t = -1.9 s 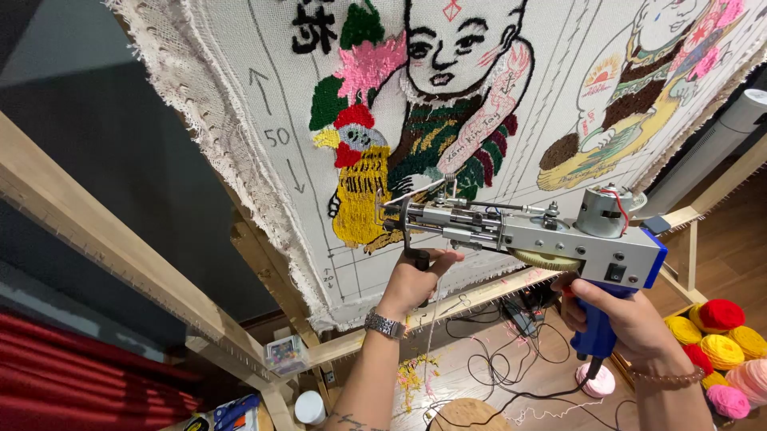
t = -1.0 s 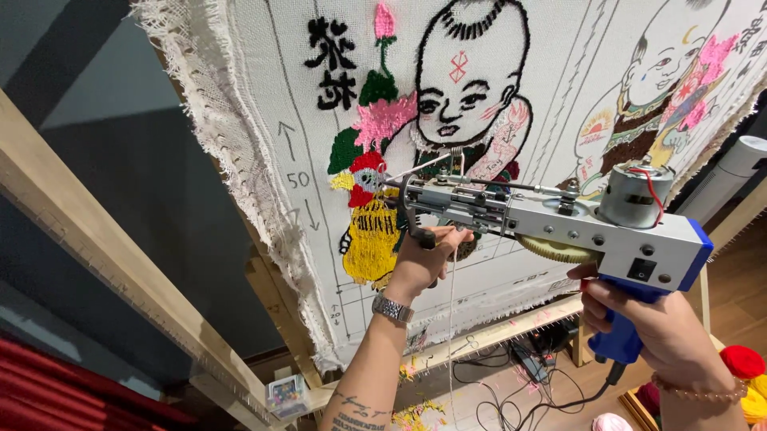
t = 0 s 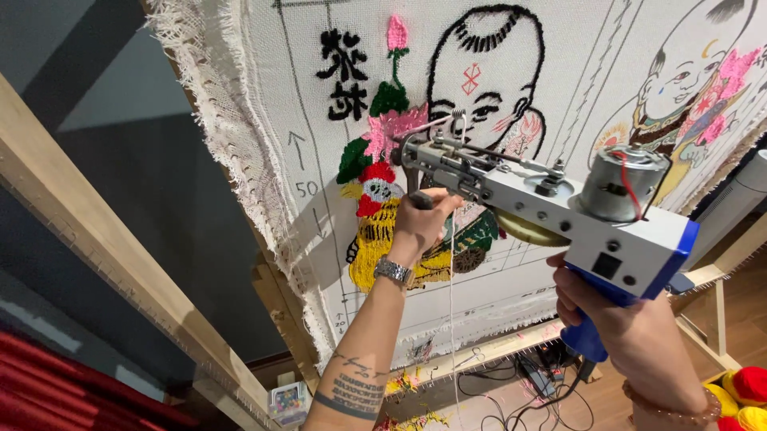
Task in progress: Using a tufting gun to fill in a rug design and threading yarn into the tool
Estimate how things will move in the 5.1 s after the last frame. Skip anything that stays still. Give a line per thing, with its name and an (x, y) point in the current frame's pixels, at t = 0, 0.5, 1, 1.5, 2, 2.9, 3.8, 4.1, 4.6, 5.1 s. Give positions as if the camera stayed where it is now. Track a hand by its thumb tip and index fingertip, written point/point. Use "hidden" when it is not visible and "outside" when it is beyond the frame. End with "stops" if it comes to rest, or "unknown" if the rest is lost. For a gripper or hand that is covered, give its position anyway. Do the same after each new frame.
silver and blue tufting gun: (557, 213) (531, 200) (512, 190) (493, 177) (487, 171) (570, 183) (533, 174) (519, 167) (504, 161) (508, 160)
light pink yarn strand: (453, 287) (446, 276) (437, 268) (434, 256) (429, 243) (464, 270) (446, 266) (450, 256) (433, 249) (428, 234)
left hand: (458, 199)/(458, 211) (446, 184)/(444, 184) (433, 174)/(430, 177) (424, 167)/(425, 178) (424, 153)/(411, 168) (473, 182)/(480, 184) (454, 175)/(461, 181) (452, 167)/(457, 176) (440, 157)/(433, 176) (435, 153)/(413, 175)
right hand: (557, 274)/(553, 262) (531, 257)/(533, 243) (509, 239)/(515, 240) (485, 225)/(497, 224) (477, 217)/(485, 212) (578, 248)/(568, 238) (535, 231)/(532, 221) (522, 218)/(524, 208) (512, 208)/(515, 220) (509, 210)/(523, 222)

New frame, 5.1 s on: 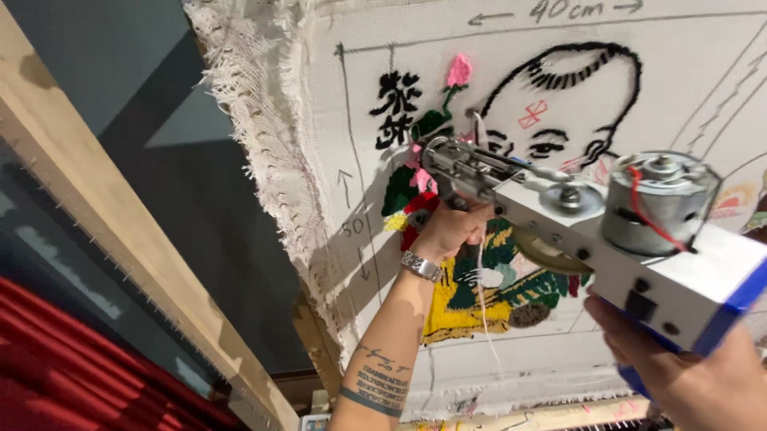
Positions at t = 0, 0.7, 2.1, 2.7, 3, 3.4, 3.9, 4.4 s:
silver and blue tufting gun: (593, 236) (686, 250) (596, 241) (597, 230) (637, 227) (717, 252) (661, 250) (611, 237)
light pink yarn strand: (482, 305) (518, 344) (492, 325) (489, 302) (509, 313) (541, 347) (524, 341) (504, 323)
left hand: (497, 210)/(469, 234) (544, 241)/(560, 244) (503, 216)/(488, 227) (497, 207)/(477, 225) (513, 226)/(510, 225) (561, 251)/(564, 255) (538, 247)/(537, 250) (514, 219)/(497, 227)
right hand: (594, 307)/(613, 325) (709, 335)/(687, 311) (604, 315)/(609, 310) (596, 295)/(601, 289) (653, 299)/(640, 273) (730, 336)/(704, 309) (681, 327)/(678, 313) (621, 309)/(638, 330)

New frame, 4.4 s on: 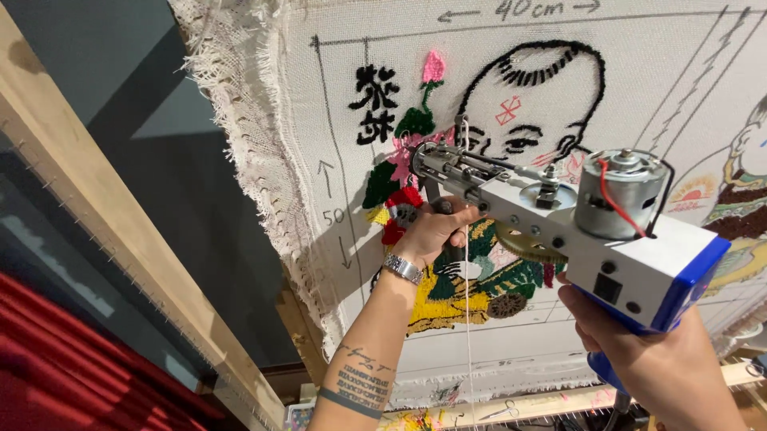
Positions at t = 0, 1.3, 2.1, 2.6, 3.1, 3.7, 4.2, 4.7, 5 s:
silver and blue tufting gun: (563, 227) (654, 245) (697, 335) (700, 340) (702, 344) (675, 408) outside outside (513, 401)
light pink yarn strand: (467, 311) (515, 331) (540, 361) (548, 360) (556, 358) outside outside outside outside
left hand: (479, 212)/(464, 219) (506, 251)/(524, 253) (436, 191)/(416, 169) (415, 162)/(415, 156) (448, 223)/(431, 231) (561, 396)/(526, 392) (535, 421)/(494, 385) (497, 421)/outside (424, 386)/(437, 404)
right hand: (565, 293)/(580, 313) (663, 318)/(644, 296) (700, 408)/(680, 387) unknown

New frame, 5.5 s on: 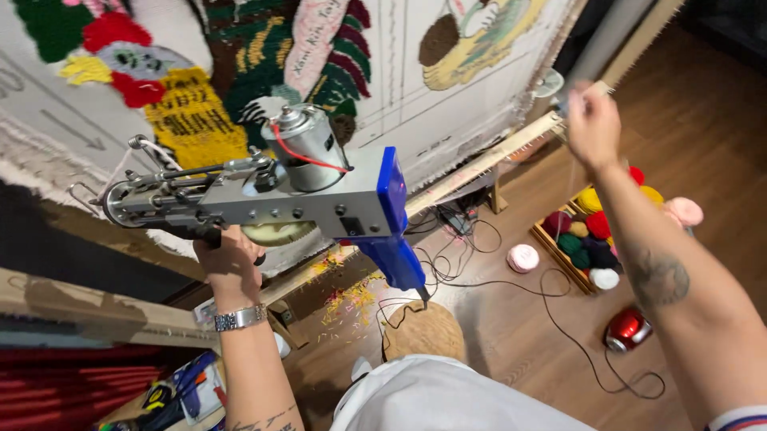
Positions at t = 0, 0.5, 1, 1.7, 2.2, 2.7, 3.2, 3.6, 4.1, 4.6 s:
silver and blue tufting gun: (288, 204) (321, 196) (326, 159) (378, 119) (391, 121) (382, 115) (396, 112) (389, 96) (346, 76) (347, 76)
light pink yarn strand: (572, 180) (452, 206) (305, 237) (276, 248) (309, 226) (279, 228) (296, 207) (289, 207) (245, 219) (245, 232)
left hand: (209, 231)/(230, 231) (252, 205)/(259, 238) (242, 190)/(247, 200) (203, 152)/(215, 132) outside outside (90, 50)/(102, 58) (3, 13)/(68, 35) (213, 105)/(237, 96) (225, 116)/(241, 114)

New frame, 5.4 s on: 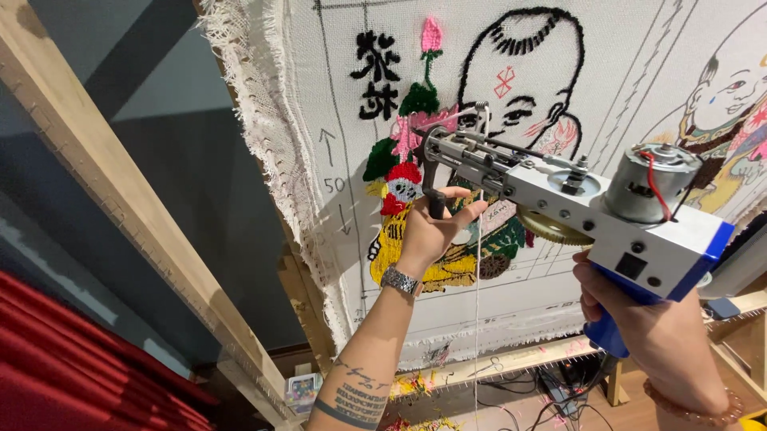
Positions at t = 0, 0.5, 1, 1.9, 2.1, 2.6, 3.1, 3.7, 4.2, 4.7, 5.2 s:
silver and blue tufting gun: (575, 210) (562, 205) (551, 194) (534, 167) (517, 178) (525, 168) (557, 167) (653, 187) (666, 208) (596, 190) (562, 177)
light pink yarn strand: (477, 293) (462, 284) (467, 276) (465, 255) (448, 259) (472, 240) (456, 252) (500, 290) (517, 307) (474, 284) (467, 268)
left hand: (481, 205)/(472, 200) (476, 198)/(466, 193) (475, 189)/(466, 187) (469, 169)/(460, 165) (461, 173)/(448, 175) (467, 158)/(458, 172) (479, 162)/(478, 165) (518, 176)/(527, 192) (538, 210)/(542, 209) (490, 197)/(495, 203) (477, 181)/(481, 187)
right hand: (579, 267)/(585, 267) (563, 258)/(569, 266) (552, 251)/(562, 260) (536, 218)/(548, 216) (533, 225)/(538, 181) (540, 220)/(548, 178) (564, 220)/(584, 218) (655, 248)/(660, 247) (668, 279)/(650, 260) (604, 252)/(595, 237) (564, 231)/(567, 224)

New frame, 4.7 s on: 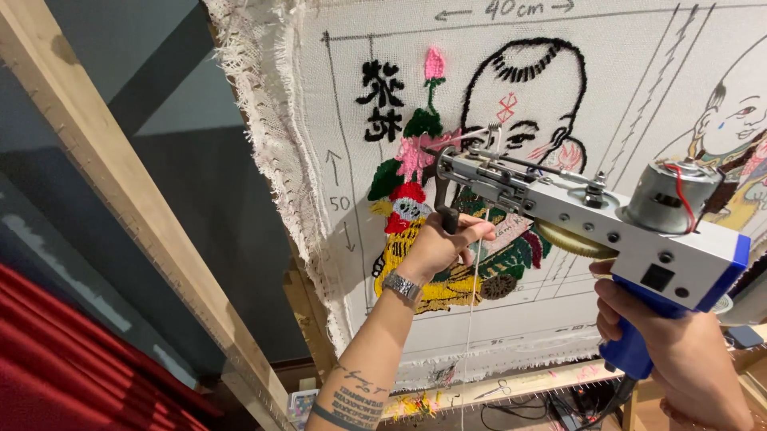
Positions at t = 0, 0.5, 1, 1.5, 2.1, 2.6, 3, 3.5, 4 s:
silver and blue tufting gun: (593, 221) (559, 208) (533, 228) (550, 225) (513, 216) (520, 204) (558, 217) (629, 236) (642, 237)
light pink yarn strand: (471, 311) (464, 294) (457, 289) (463, 294) (457, 287) (466, 281) (464, 293) (491, 301) (506, 304)
left hand: (487, 224)/(493, 230) (476, 207)/(480, 213) (474, 209)/(469, 206) (479, 212)/(477, 209) (463, 201)/(458, 201) (466, 192)/(465, 194) (484, 210)/(493, 209) (504, 219)/(510, 213) (417, 146)/(413, 139)
right hand: (599, 285)/(592, 269) (558, 263)/(562, 255) (525, 293)/(528, 287) (543, 289)/(541, 273) (505, 275)/(515, 291) (505, 269)/(509, 261) (554, 286)/(561, 268) (628, 310)/(615, 289) (638, 311)/(626, 292)

